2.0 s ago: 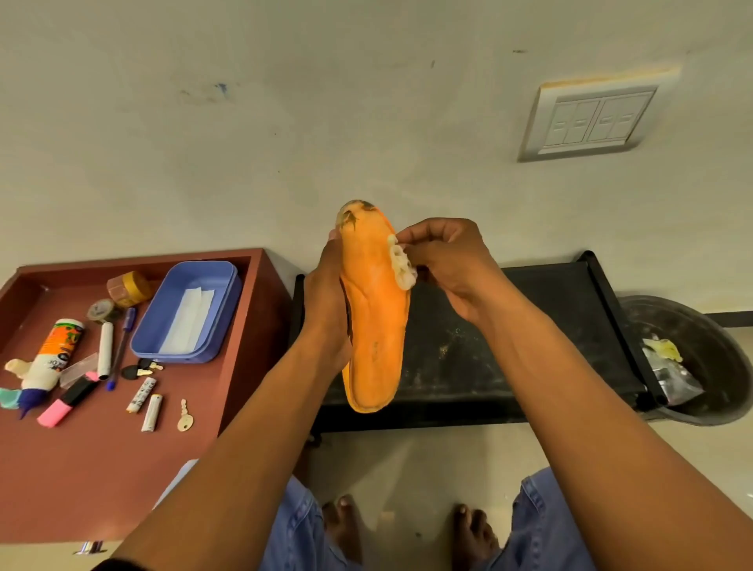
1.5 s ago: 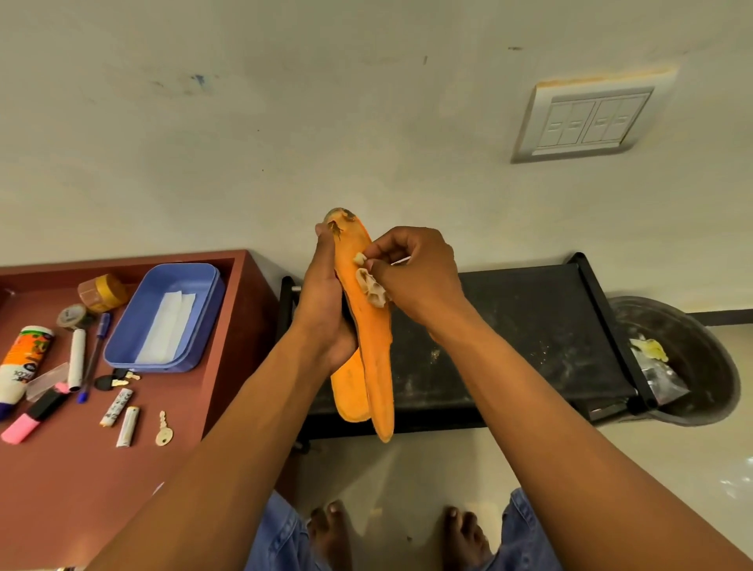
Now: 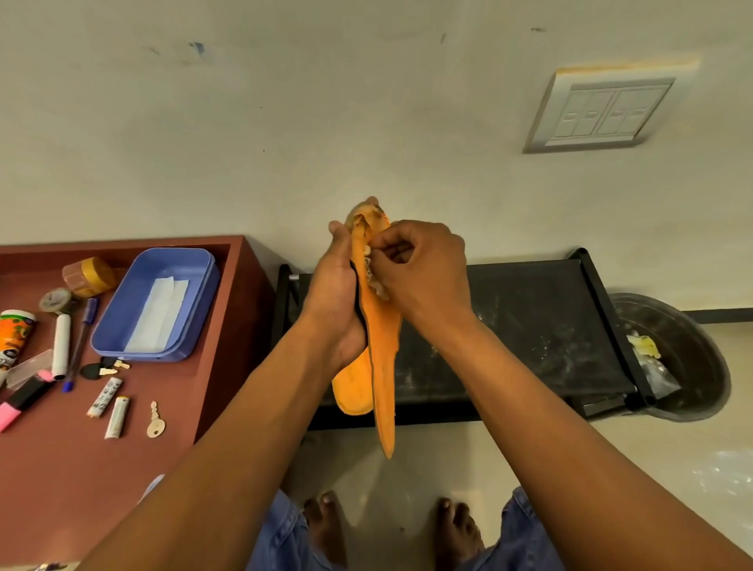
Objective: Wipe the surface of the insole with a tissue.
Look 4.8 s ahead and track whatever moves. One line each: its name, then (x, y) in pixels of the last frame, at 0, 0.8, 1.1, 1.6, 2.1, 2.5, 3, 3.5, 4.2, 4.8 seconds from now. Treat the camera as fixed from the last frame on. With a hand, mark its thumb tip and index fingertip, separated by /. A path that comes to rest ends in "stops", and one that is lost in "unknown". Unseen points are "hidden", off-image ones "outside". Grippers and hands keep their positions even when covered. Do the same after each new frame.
orange insole with brown underside: (381, 323) (383, 318) (354, 305) (393, 318) (361, 307) (391, 326) (352, 290) (358, 274) (376, 308) (358, 278)
crumpled white tissue: (374, 273) (389, 252) (352, 301) (402, 245) (365, 293) (391, 251) (368, 296) (372, 279) (375, 277) (362, 318)
left hand: (330, 224)/(395, 216) (353, 222)/(393, 213) (291, 210)/(335, 196) (347, 219)/(406, 239) (303, 214)/(373, 224) (355, 228)/(413, 242) (281, 216)/(352, 215) (311, 210)/(374, 227) (356, 239)/(411, 259) (332, 228)/(386, 258)
right hand: (373, 250)/(368, 245) (395, 224)/(394, 217) (345, 278)/(341, 269) (412, 224)/(406, 223) (362, 266)/(356, 262) (400, 221)/(396, 216) (364, 271)/(360, 267) (370, 263)/(369, 257) (379, 253)/(375, 249) (353, 296)/(346, 288)

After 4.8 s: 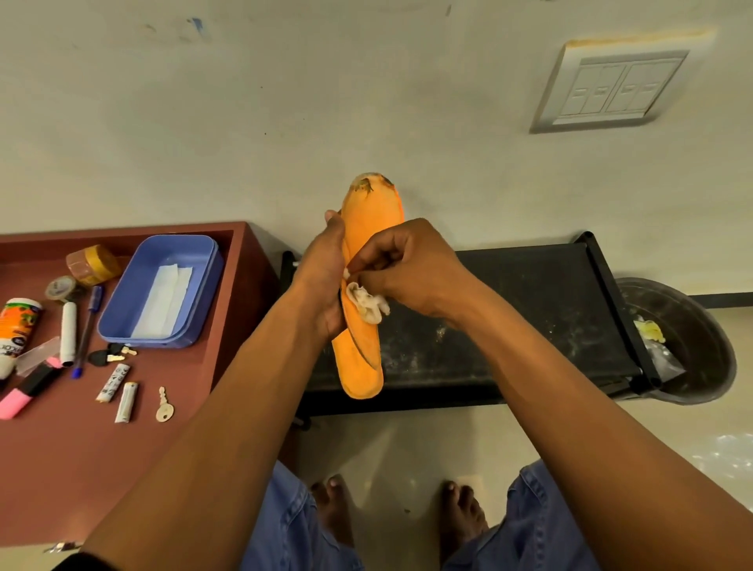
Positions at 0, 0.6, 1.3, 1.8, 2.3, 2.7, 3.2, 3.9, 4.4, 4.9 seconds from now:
orange insole with brown underside: (362, 261) (387, 272) (367, 222) (380, 222) (329, 209) (362, 177) (370, 180) (358, 177) (396, 191) (408, 204)
crumpled white tissue: (367, 301) (403, 255) (361, 279) (368, 258) (347, 310) (367, 287) (379, 282) (378, 301) (387, 267) (397, 250)
left hand: (336, 211)/(390, 241) (368, 215)/(394, 217) (328, 205)/(391, 211) (353, 204)/(406, 219) (292, 193)/(351, 194) (333, 195)/(388, 204) (339, 205)/(375, 199) (324, 198)/(375, 198) (365, 216)/(398, 204) (378, 222)/(415, 218)
right hand: (358, 279)/(351, 271) (415, 240)/(405, 234) (361, 257)/(354, 252) (372, 233)/(367, 226) (340, 281)/(334, 275) (363, 261)/(356, 255) (379, 252)/(370, 248) (370, 271)/(366, 267) (387, 242)/(381, 238) (406, 225)/(397, 220)

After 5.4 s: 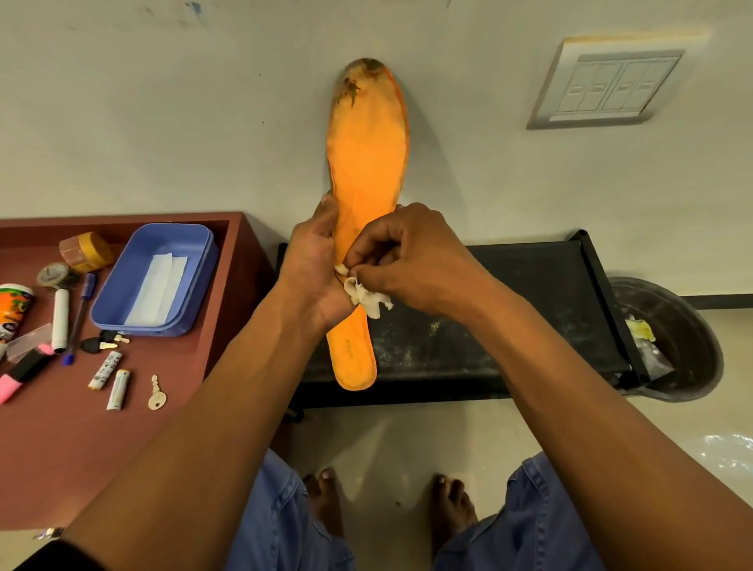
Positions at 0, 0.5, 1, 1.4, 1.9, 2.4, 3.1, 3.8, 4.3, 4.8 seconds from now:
orange insole with brown underside: (367, 179) (416, 211) (402, 194) (397, 220) (395, 248) (397, 252) (373, 268) (382, 292) (395, 293) (378, 300)
crumpled white tissue: (367, 295) (420, 226) (384, 279) (416, 212) (440, 206) (424, 217) (398, 246) (391, 247) (401, 230) (373, 267)
left hand: (331, 196)/(384, 207) (390, 216)/(417, 206) (353, 203)/(402, 205) (388, 213)/(395, 212) (408, 245)/(388, 227) (394, 212)/(402, 204) (335, 182)/(398, 206) (366, 198)/(402, 185) (373, 206)/(422, 197) (347, 203)/(387, 190)
right hand: (358, 271)/(349, 266) (433, 199)/(425, 196) (377, 254)/(374, 246) (422, 198)/(418, 185) (441, 193)/(441, 179) (424, 207)/(423, 195) (393, 229)/(390, 220) (388, 226)/(387, 217) (406, 201)/(406, 199) (367, 242)/(364, 237)

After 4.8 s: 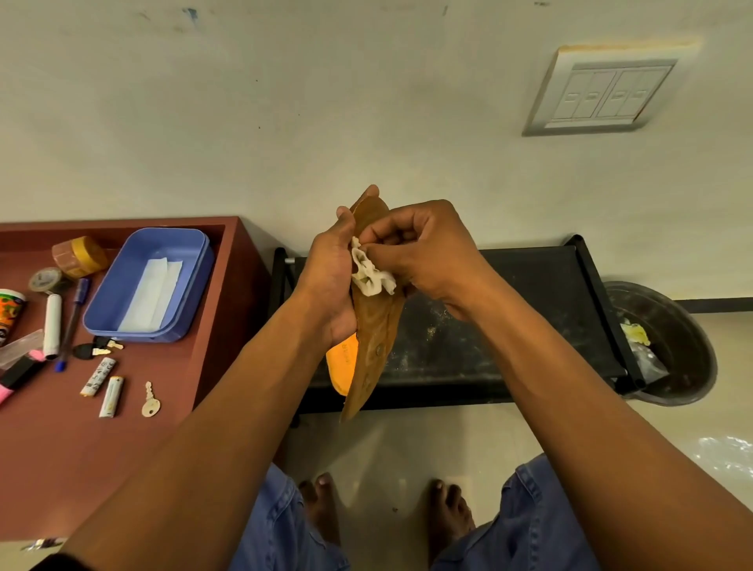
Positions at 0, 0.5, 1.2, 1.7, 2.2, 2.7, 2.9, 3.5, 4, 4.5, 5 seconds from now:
orange insole with brown underside: (375, 306) (387, 297) (375, 298) (376, 302) (372, 279) (348, 287) (361, 285) (358, 295) (374, 292) (346, 276) (351, 271)
crumpled white tissue: (371, 273) (406, 239) (369, 263) (374, 256) (377, 248) (349, 282) (360, 265) (363, 281) (379, 253) (369, 258) (379, 242)
left hand: (344, 209)/(384, 196) (367, 214)/(412, 210) (334, 205)/(402, 216) (339, 211)/(397, 198) (326, 196)/(395, 213) (287, 195)/(328, 169) (303, 200)/(366, 178) (304, 202)/(347, 182) (323, 205)/(376, 194) (270, 202)/(339, 185) (274, 180)/(366, 199)
right hand: (365, 248)/(362, 242) (411, 210)/(411, 208) (367, 237)/(364, 232) (368, 235)/(367, 228) (385, 223)/(382, 224) (341, 263)/(340, 254) (365, 240)/(361, 238) (358, 265)/(354, 256) (387, 229)/(381, 229) (366, 241)/(360, 231) (379, 239)/(370, 230)

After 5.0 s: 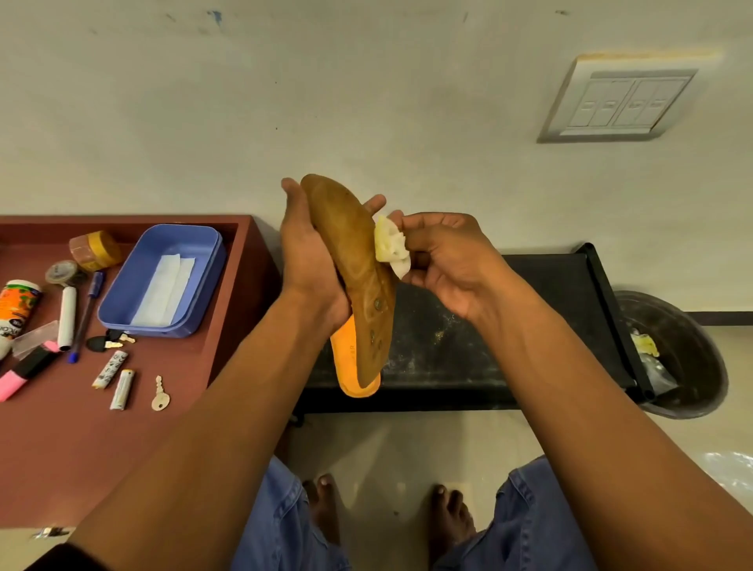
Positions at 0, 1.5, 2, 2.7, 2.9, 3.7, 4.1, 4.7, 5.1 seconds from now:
orange insole with brown underside: (362, 273) (370, 254) (372, 255) (365, 267) (384, 257) (387, 250) (407, 255) (415, 262) (403, 261)
crumpled white tissue: (392, 245) (375, 260) (367, 262) (362, 278) (379, 252) (385, 254) (437, 221) (444, 210) (419, 224)
left hand: (291, 181)/(380, 203) (336, 184)/(406, 212) (340, 191)/(405, 223) (330, 201)/(393, 229) (363, 203)/(418, 229) (367, 198)/(420, 217) (394, 211)/(425, 220) (398, 214)/(435, 226) (393, 216)/(427, 226)
right hand: (392, 242)/(383, 233) (371, 244)/(373, 233) (367, 240)/(364, 232) (362, 263)/(355, 253) (383, 235)/(377, 226) (386, 236)/(382, 226) (453, 200)/(448, 190) (453, 196)/(453, 185) (432, 204)/(430, 196)

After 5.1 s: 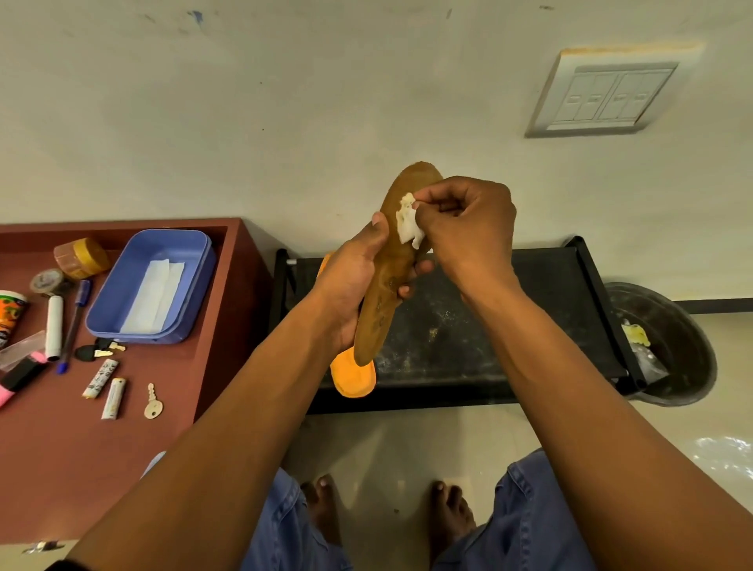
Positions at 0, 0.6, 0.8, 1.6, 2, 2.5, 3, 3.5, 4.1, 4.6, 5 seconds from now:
orange insole with brown underside: (393, 259) (393, 258) (399, 263) (374, 252) (404, 267) (370, 258) (340, 228) (370, 227) (347, 220) (341, 221) (383, 233)
crumpled white tissue: (408, 221) (412, 221) (426, 216) (393, 228) (439, 211) (384, 233) (346, 300) (370, 247) (356, 270) (356, 280) (402, 225)
left hand: (381, 214)/(416, 224) (382, 211)/(418, 223) (388, 213)/(422, 223) (361, 206)/(400, 225) (392, 219)/(424, 232) (359, 207)/(404, 226) (312, 194)/(380, 203) (339, 198)/(396, 209) (312, 189)/(380, 199) (298, 192)/(370, 192) (346, 205)/(402, 211)
right hand: (421, 202)/(418, 194) (427, 201)/(423, 194) (441, 200)/(435, 190) (401, 217)/(396, 208) (451, 198)/(446, 186) (391, 221)/(386, 213) (344, 287)/(337, 277) (373, 226)/(368, 219) (354, 248)/(354, 245) (353, 259)/(352, 254) (409, 206)/(408, 199)

